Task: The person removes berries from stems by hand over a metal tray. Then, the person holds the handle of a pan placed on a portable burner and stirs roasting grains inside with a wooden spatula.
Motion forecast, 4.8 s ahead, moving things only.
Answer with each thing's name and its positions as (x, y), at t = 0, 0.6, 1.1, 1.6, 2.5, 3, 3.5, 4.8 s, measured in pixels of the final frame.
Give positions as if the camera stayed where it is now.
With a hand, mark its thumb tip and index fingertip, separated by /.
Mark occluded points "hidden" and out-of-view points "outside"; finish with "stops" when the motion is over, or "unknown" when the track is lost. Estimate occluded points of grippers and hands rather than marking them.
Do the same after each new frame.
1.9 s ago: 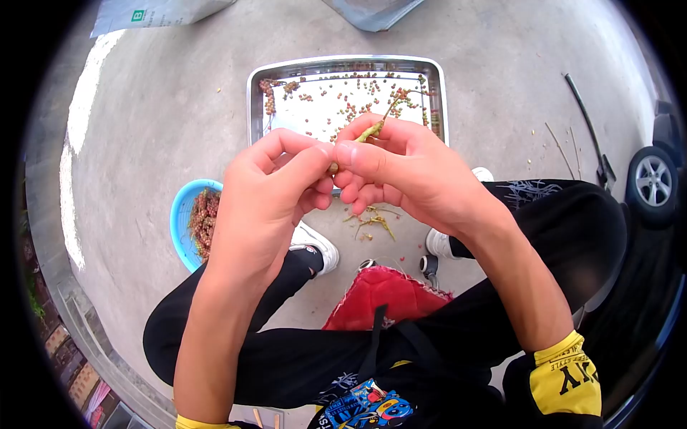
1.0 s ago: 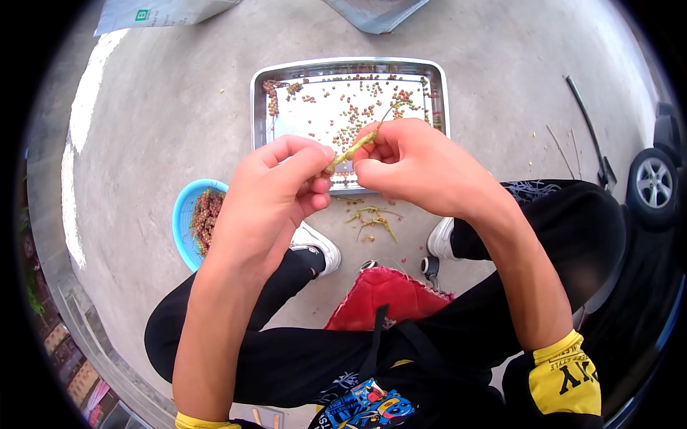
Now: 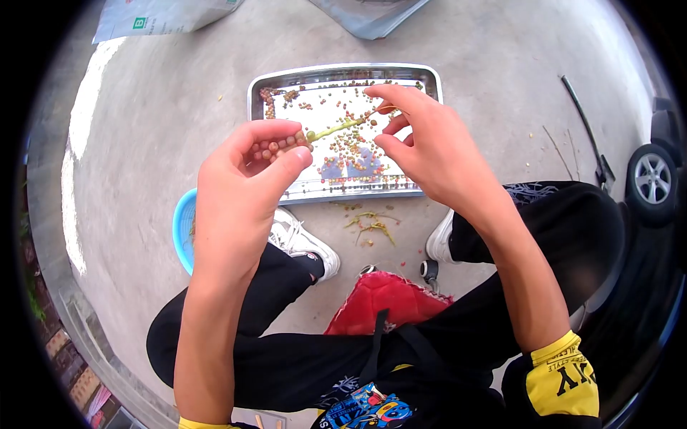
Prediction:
berry cluster on a green stem: (292, 143) (325, 158) (328, 147) (333, 151) (327, 145) (332, 147) (331, 159) (322, 143)
left hand: (302, 148)/(300, 131) (333, 167)/(330, 143) (321, 155)/(315, 129) (329, 158)/(329, 130) (327, 159)/(325, 124) (322, 153)/(326, 124) (305, 155)/(320, 128) (305, 142)/(311, 103)
right hand: (382, 129)/(377, 109) (356, 159)/(359, 136) (377, 133)/(367, 129) (353, 163)/(361, 158) (350, 149)/(356, 151) (343, 163)/(352, 173) (341, 155)/(340, 180) (344, 149)/(343, 164)

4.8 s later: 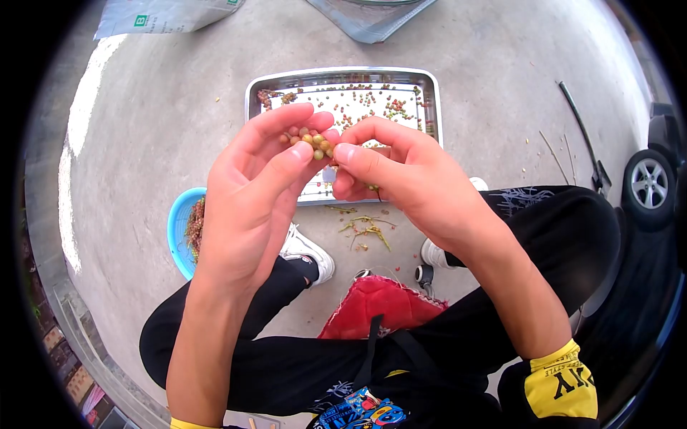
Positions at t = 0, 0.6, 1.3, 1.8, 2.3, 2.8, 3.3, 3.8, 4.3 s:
berry cluster on a green stem: (318, 145) (317, 147) (312, 146) (321, 147) (328, 162) (326, 161) (331, 160) (325, 162) (345, 124)
left hand: (301, 144)/(308, 105) (296, 140)/(305, 103) (300, 147)/(303, 92) (304, 146)/(310, 100) (311, 151)/(328, 110) (321, 151)/(326, 122) (311, 138)/(319, 114) (306, 132)/(321, 109) (331, 157)/(333, 139)
right hand: (339, 151)/(339, 167) (340, 148)/(341, 178) (354, 133)/(352, 117) (331, 170)/(347, 151) (338, 160)/(337, 175) (333, 170)/(338, 164) (358, 141)/(332, 141) (343, 146)/(342, 166) (363, 129)/(345, 130)

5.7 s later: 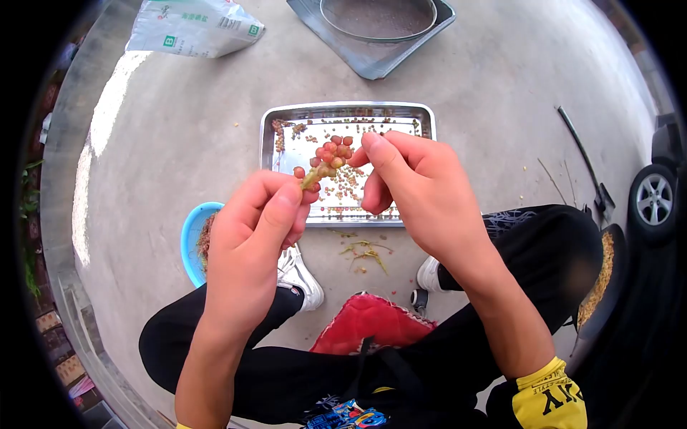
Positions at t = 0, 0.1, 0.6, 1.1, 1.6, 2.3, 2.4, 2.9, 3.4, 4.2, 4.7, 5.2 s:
berry cluster on a green stem: (328, 159) (319, 169) (297, 187) (317, 181) (337, 190) (345, 198) (352, 197) (359, 196) (356, 199) (358, 200) stops
left hand: (290, 183)/(306, 199) (290, 197)/(309, 208) (298, 208)/(310, 205) (308, 199)/(317, 193) (331, 207)/(341, 205) (337, 210)/(345, 211) (341, 211)/(347, 211) (347, 210)/(353, 212) (341, 209)/(351, 213) (347, 207)/(352, 210) stops
right hand: (375, 136)/(359, 163) (366, 167)/(359, 183) (369, 267)/(368, 264) (308, 180)/(319, 162) (331, 183)/(333, 183) (366, 216)/(362, 211) (353, 191)/(353, 187) (362, 197)/(352, 191) (363, 182)/(353, 178) (361, 206)/(354, 203) (359, 195)/(352, 194) (367, 207)/(360, 201)

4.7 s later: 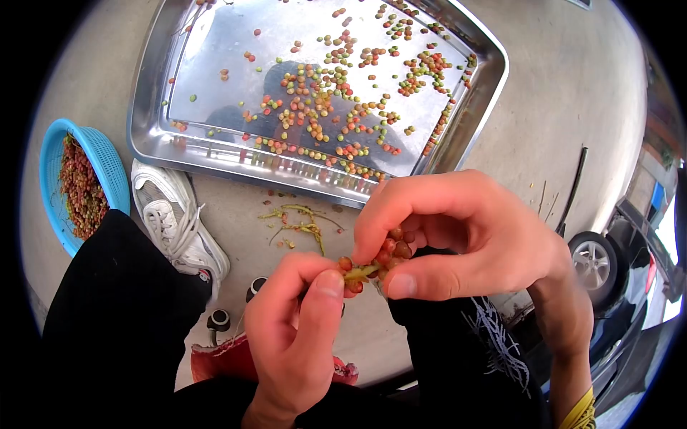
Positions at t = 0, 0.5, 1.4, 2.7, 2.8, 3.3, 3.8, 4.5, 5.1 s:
berry cluster on a green stem: (376, 263) (378, 267) (381, 277) (376, 277) (378, 272) (378, 274) (372, 254) (377, 257) (360, 259)
left hand: (328, 275)/(341, 280) (329, 275)/(341, 283) (355, 285)/(352, 282) (324, 269)/(339, 282) (317, 263)/(333, 277) (321, 267)/(334, 280) (339, 275)/(333, 262) (335, 276)/(330, 262) (331, 276)/(319, 263)
right hand: (389, 285)/(364, 259) (387, 302)/(371, 268) (402, 272)/(385, 267) (403, 257)/(380, 268) (408, 243)/(383, 258) (409, 261)/(391, 259) (392, 237)/(388, 235) (403, 289)/(396, 240) (416, 254)/(401, 234)

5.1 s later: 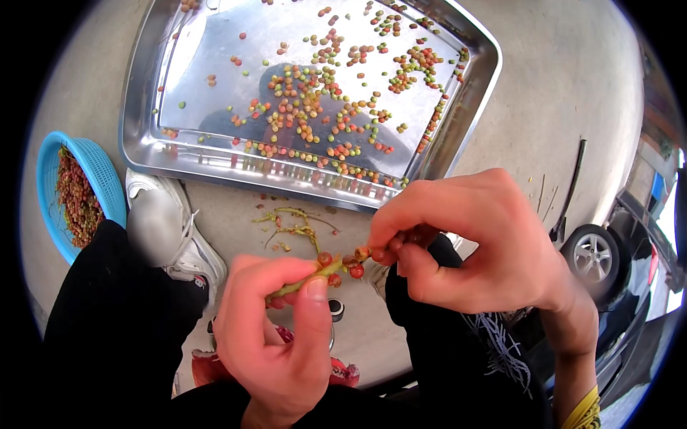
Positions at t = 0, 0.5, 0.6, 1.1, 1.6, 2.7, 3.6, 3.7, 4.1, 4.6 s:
berry cluster on a green stem: (346, 264) (346, 263) (344, 263) (339, 259) (341, 248) (347, 248) (346, 262) (343, 271) (340, 270) (303, 232)
left hand: (317, 282)/(304, 269) (316, 278)/(309, 264) (314, 278)/(305, 263) (307, 273)/(299, 257) (306, 274)/(297, 258) (313, 273)/(301, 260) (313, 300)/(303, 288) (319, 304)/(309, 292) (328, 318)/(320, 309) (304, 305)/(292, 278)
right hand: (404, 257)/(387, 237) (395, 257)/(386, 254) (389, 253)/(380, 257) (401, 258)/(384, 247) (390, 215)/(363, 200) (404, 198)/(381, 181) (384, 284)/(362, 254) (383, 302)/(368, 282) (368, 274)/(372, 284) (435, 194)/(417, 175)

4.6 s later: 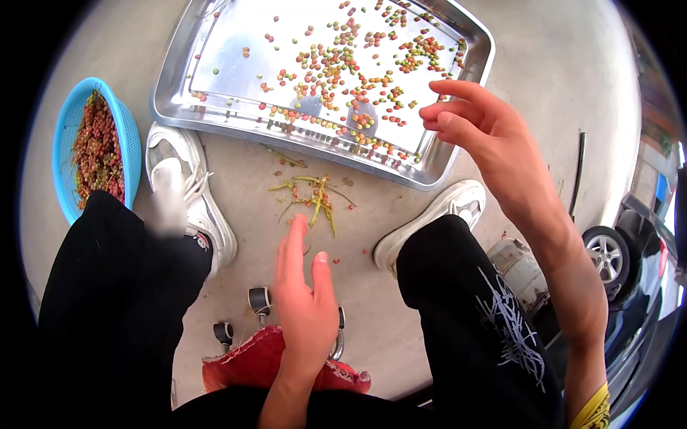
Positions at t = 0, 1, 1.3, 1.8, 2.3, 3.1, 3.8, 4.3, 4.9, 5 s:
wooden spatula: hidden (550, 414) (550, 414) (549, 383) (543, 396) (551, 371) (548, 369) (541, 385) (565, 376) (557, 384)
left hand: (320, 254)/(308, 224) outside outside (621, 382)/(625, 377) (594, 305)/(597, 294) stops
right hand: (449, 104)/(431, 102) outside (595, 358)/(601, 352) (519, 385)/(530, 383) (541, 404)/(536, 402) (548, 370)/(542, 373) (537, 373)/(532, 375) (538, 392)/(537, 389) (561, 381)/(553, 383) (557, 387)/(549, 392)

